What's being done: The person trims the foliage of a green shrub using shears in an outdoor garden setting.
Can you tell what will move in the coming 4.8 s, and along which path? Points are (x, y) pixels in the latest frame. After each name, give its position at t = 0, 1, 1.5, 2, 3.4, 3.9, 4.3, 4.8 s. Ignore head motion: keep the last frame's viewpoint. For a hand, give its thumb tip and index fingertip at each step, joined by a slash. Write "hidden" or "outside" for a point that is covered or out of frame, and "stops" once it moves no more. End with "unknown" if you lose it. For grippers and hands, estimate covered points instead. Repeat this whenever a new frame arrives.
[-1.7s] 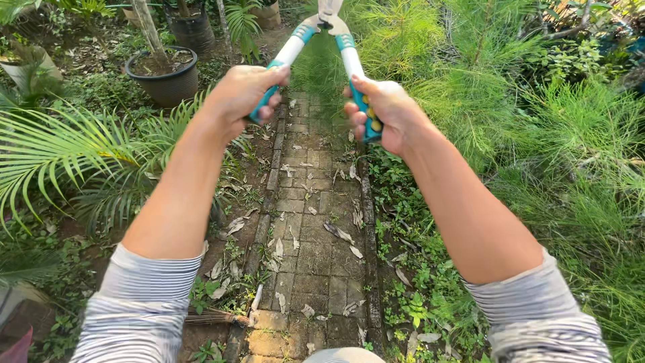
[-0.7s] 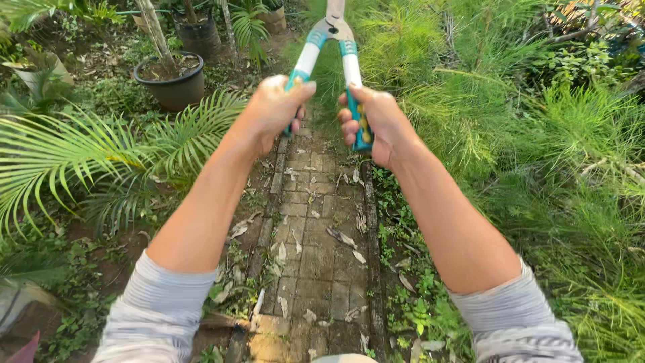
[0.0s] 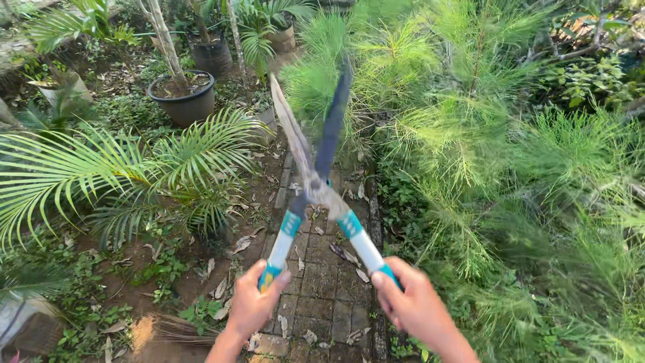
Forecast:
hedge shears with teal and white handles: (315, 186) (343, 255) (314, 333) (361, 284) (365, 170) (346, 157) (364, 163) (421, 147)
left hand: (287, 275)/(275, 285) outside outside outside (292, 230)/(291, 232) (280, 217)/(278, 221) (293, 218)/(294, 221) (325, 204)/(325, 206)
right hand: (375, 278)/(369, 281) outside outside outside unknown

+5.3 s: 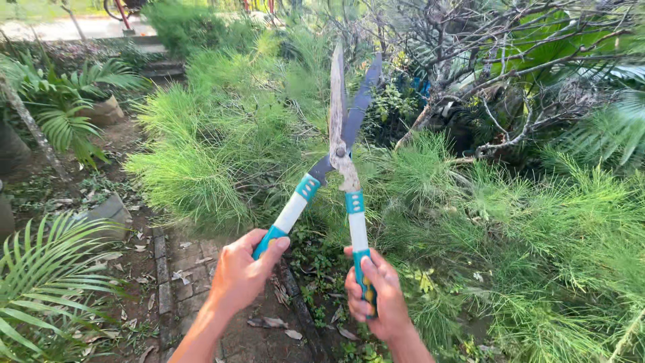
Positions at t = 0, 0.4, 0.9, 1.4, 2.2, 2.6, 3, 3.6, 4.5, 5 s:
hedge shears with teal and white handles: (341, 152) (345, 133) (340, 141) (340, 145) (345, 133) (336, 155) (342, 136) (345, 126) (336, 141) (338, 133)
left hand: (284, 242)/(274, 258) (293, 224)/(282, 241) (289, 238)/(280, 249) (282, 228)/(270, 241) (297, 226)/(284, 237) (277, 243)/(266, 252) (286, 221)/(277, 224) (302, 221)/(295, 227) (283, 226)/(273, 228) (287, 224)/(279, 223)
right hand: (361, 260)/(345, 251) (360, 240)/(345, 232) (354, 253)/(340, 244) (353, 250)/(339, 244) (350, 238)/(336, 236) (348, 261)/(334, 255) (355, 235)/(338, 231) (350, 229)/(333, 225) (350, 238)/(333, 236) (351, 232)/(335, 232)

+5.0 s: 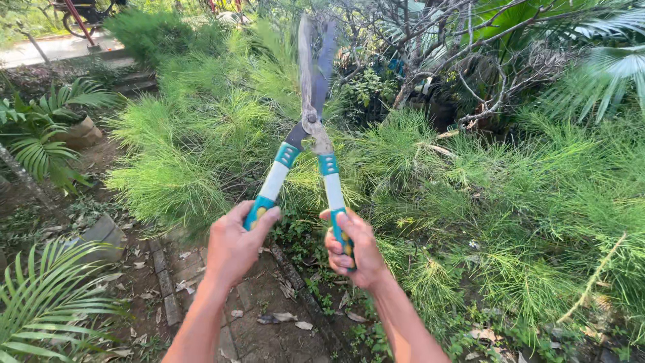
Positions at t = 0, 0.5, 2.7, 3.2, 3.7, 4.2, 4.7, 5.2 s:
hedge shears with teal and white handles: (311, 118) (297, 140) (356, 261) (337, 225) (326, 210) (313, 202) (309, 207) (333, 208)
left hand: (274, 214)/(267, 215) (252, 240)/(244, 253) outside (348, 327)/(354, 348) (350, 300)/(364, 317) (342, 290)/(358, 307) (336, 300)/(349, 317) (352, 308)/(363, 328)
right hand: (337, 213)/(322, 215) (335, 242)/(322, 242) outside (425, 334)/(410, 316) (415, 304)/(398, 290) (386, 296)/(380, 267) (388, 307)/(379, 273) (427, 308)/(411, 275)

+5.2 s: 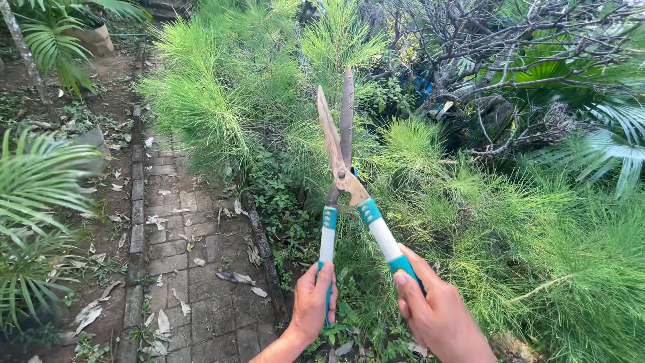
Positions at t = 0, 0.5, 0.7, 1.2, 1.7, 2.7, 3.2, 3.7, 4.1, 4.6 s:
hedge shears with teal and white handles: (342, 174) (339, 187) (349, 182) (349, 179) (334, 192) (351, 173) (351, 182) (367, 181) (369, 171) (362, 186)
left hand: (329, 266)/(332, 286) (332, 280)/(338, 299) (341, 269)/(346, 292) (347, 258)/(355, 278) (316, 283)/(318, 299) (342, 261)/(345, 281) (330, 269)/(332, 288) (346, 267)/(348, 286) (350, 261)/(352, 281) (337, 270)/(337, 289)
right hand: (398, 277)/(392, 250) (402, 291)/(395, 263) (407, 281)/(394, 254) (396, 268)/(391, 248) (406, 304)/(394, 265) (388, 278)/(383, 249) (408, 289)/(401, 255) (417, 284)/(408, 252) (405, 279)/(403, 247) (415, 288)/(408, 255)

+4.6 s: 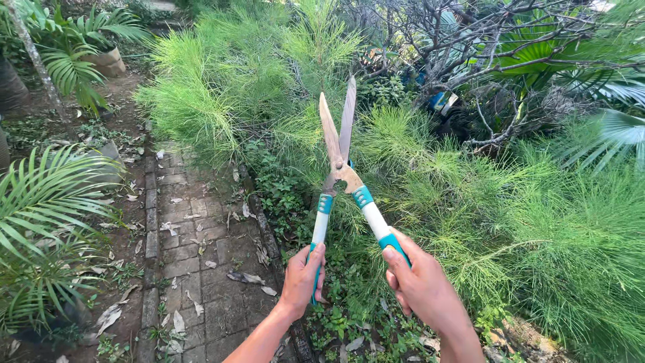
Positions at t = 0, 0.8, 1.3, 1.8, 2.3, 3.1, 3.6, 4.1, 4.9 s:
hedge shears with teal and white handles: (339, 165) (347, 163) (353, 161) (354, 163) (361, 167) (357, 169) (360, 161) (363, 167) (365, 163)
left hand: (322, 247)/(323, 265) (326, 245)/(326, 264) (336, 240)/(337, 258) (330, 243)/(324, 260) (338, 246)/(335, 264) (338, 251)/(330, 266) (356, 238)/(351, 255) (342, 251)/(332, 265) (344, 244)/(334, 258)
right hand: (385, 252)/(382, 226) (389, 259)/(389, 227) (385, 250)/(391, 223) (397, 258)/(400, 228) (397, 259)/(401, 229) (395, 263)/(399, 233) (378, 248)/(384, 224) (399, 263)/(404, 233) (393, 256)/(403, 226)

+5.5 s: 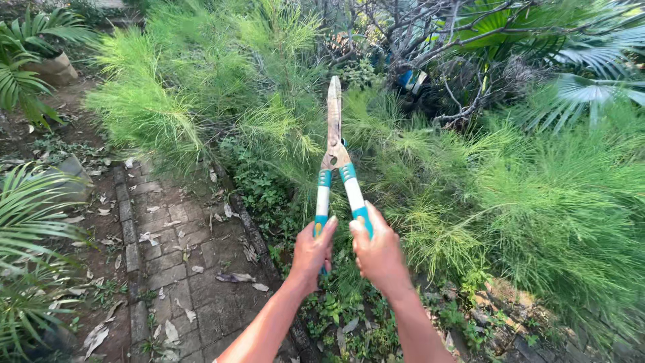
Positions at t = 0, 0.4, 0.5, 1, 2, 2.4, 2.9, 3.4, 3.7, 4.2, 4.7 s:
hedge shears with teal and white handles: (334, 144) (335, 158) (336, 160) (335, 139) (313, 186) (319, 220) (352, 238) (338, 231) (311, 228) (260, 155) (250, 105)
left hand: (333, 223)/(326, 238) (319, 242)/(307, 255) (321, 242)/(310, 256) (330, 217)/(326, 233) (287, 277)/(291, 291) (284, 313)/(297, 327) (314, 334)/(319, 347) (286, 330)/(294, 338) (249, 325)/(257, 333) (211, 247)/(215, 256) (229, 178)/(222, 175)
right hand: (357, 226)/(361, 206) (379, 245)/(384, 216) (375, 247)/(382, 218) (353, 219)/(358, 202) (357, 290)/(360, 256) (361, 331)/(359, 299) (379, 343)/(370, 341) (362, 340)/(354, 337) (332, 335)/(322, 334) (301, 249)/(289, 255) (278, 191)/(261, 199)

